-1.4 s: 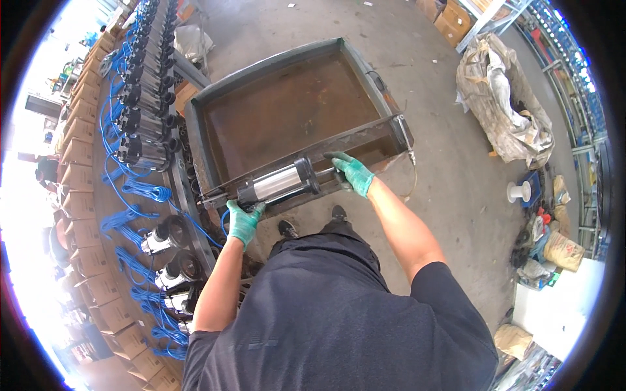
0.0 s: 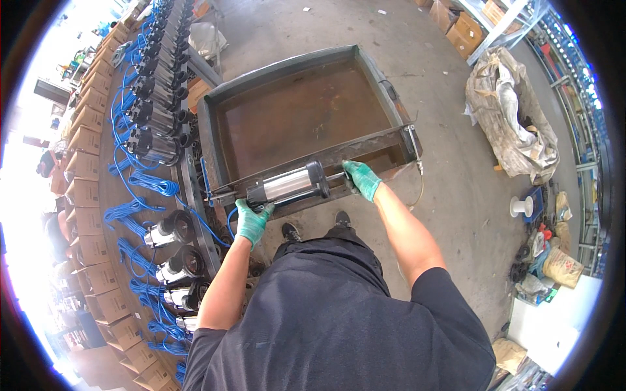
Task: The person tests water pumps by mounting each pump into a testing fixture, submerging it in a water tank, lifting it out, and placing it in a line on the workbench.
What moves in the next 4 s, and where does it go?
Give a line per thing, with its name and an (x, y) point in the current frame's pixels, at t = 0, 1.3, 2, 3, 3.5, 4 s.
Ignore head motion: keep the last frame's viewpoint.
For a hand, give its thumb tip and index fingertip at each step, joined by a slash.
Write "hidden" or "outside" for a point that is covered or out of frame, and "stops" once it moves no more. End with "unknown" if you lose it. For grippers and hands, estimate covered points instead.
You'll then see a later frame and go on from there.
metal rod fitting with narrow tip: (336, 177) (340, 176) (339, 176) (322, 177) (323, 178) (333, 180)
left hand: (274, 204)/(252, 196) (278, 204)/(258, 197) (276, 204)/(256, 197) (263, 203)/(243, 197) (261, 205)/(239, 197) (268, 203)/(247, 198)
right hand: (343, 159)/(342, 175) (343, 177)/(345, 168) (346, 176)/(342, 167) (334, 181)/(331, 169) (344, 176)/(345, 161) (399, 146)/(413, 141)

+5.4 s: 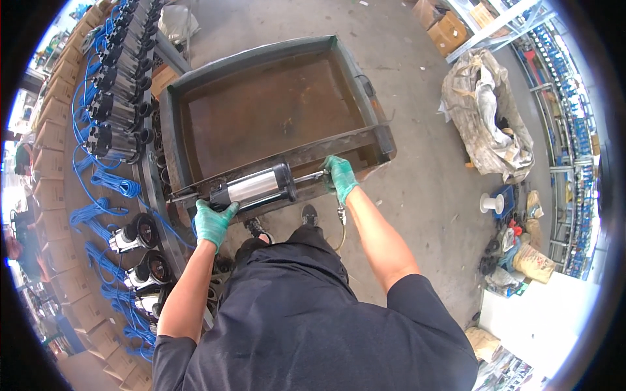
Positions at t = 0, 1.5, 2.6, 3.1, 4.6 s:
pneumatic ratchet wrench with air hose: (335, 190) (389, 146) stops
metal rod fitting with hex end: (183, 197) (190, 194) (200, 210) (201, 209) (207, 206)
left hand: (236, 205)/(212, 202) (188, 195)/(179, 192) (197, 206)/(199, 208) (200, 209)/(207, 199) (209, 210)/(206, 192)
right hand: (328, 164)/(324, 167) (315, 145)/(320, 135) (281, 153)/(286, 152) stops

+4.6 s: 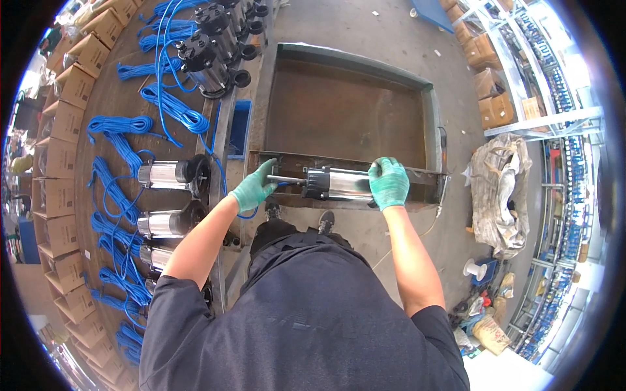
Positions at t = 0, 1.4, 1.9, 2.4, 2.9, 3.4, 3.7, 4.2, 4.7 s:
left hand: (275, 183)/(277, 163) (278, 189)/(279, 172) (275, 187)/(278, 167) (280, 189)/(280, 175) (274, 189)/(277, 170) (277, 189)/(273, 182) (276, 182)/(279, 171) (279, 164)/(275, 184) (278, 183)/(277, 179)

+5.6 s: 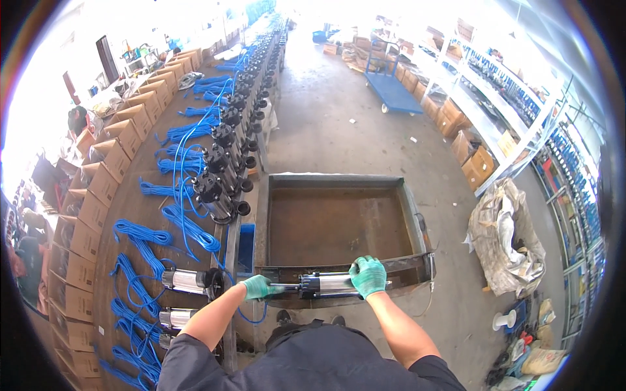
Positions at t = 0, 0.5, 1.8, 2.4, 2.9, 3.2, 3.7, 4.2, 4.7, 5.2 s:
pneumatic ratchet wrench with air hose: (432, 268) (432, 268) (432, 268) (432, 268) (432, 268) (423, 265) (326, 279) (250, 310) (256, 298) (260, 296)
left hand: (283, 288)/(272, 289) (280, 290)/(275, 281) (275, 278)/(276, 287) (271, 277)/(273, 279) (244, 295)/(245, 296) (257, 308)/(258, 305) (319, 268)/(315, 257) (236, 274)/(242, 288) (257, 274)/(263, 285) (262, 273)/(267, 284)

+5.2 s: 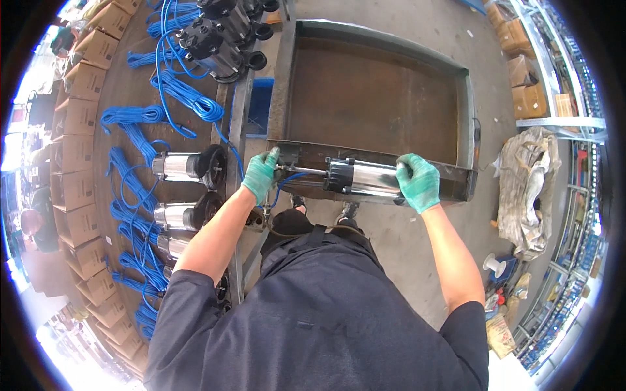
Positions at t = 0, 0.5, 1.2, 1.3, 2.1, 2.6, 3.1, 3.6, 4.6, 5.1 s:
steel and black water pump with blue cable: (371, 179) (370, 178) (372, 177) (372, 177) (372, 177) (393, 174) (412, 120) (377, 114) stops
pneumatic ratchet wrench with air hose: (271, 182) (271, 181) (439, 183) (453, 187) (474, 185) stops
metal rod fitting with hex end: (304, 170) (302, 169) (310, 176) (310, 176) (310, 176) (323, 160) (361, 108) (335, 106) stops
left hand: (277, 147)/(282, 161) (279, 147)/(282, 158) (369, 165)/(365, 148) (354, 170)/(349, 152) (273, 204)/(259, 193) (258, 190)/(243, 193) (333, 135)/(317, 142) (324, 128)/(312, 140) (316, 125)/(304, 138) (316, 126)/(303, 138)
right hand: (401, 163)/(402, 162) (401, 162)/(402, 162) (424, 197)/(427, 191) (439, 200)/(442, 195) (433, 190)/(441, 176) (436, 171)/(432, 168) (438, 118)/(439, 115) (402, 114)/(402, 108) (446, 140)/(446, 141) (446, 141)/(446, 142)

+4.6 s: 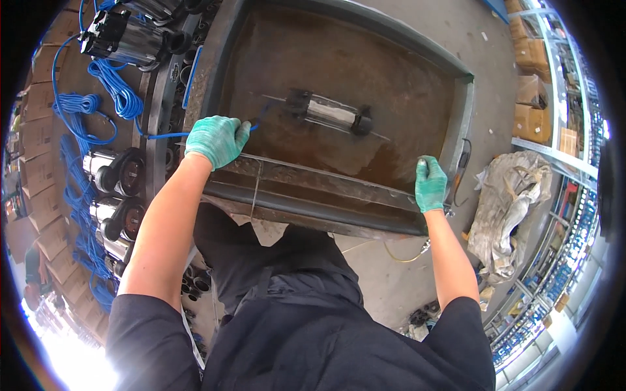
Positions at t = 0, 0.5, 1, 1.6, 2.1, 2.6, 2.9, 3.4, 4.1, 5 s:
steel and black water pump with blue cable: (330, 112) (330, 112) (330, 112) (330, 112) (330, 112) (330, 112) (330, 112) (330, 112) (330, 116) (320, 125)
metal rod fitting with narrow tip: (380, 136) (380, 136) (380, 136) (380, 136) (380, 136) (380, 136) (380, 136) (380, 136) (378, 142) (361, 156)
left hand: (247, 122)/(233, 136) (248, 124)/(232, 137) (244, 122)/(230, 133) (242, 121)/(230, 128) (243, 122)/(231, 130) (242, 120)/(228, 129) (241, 119)/(228, 126) (280, 108)/(281, 99) (344, 122)/(340, 114) (324, 125)/(319, 120)

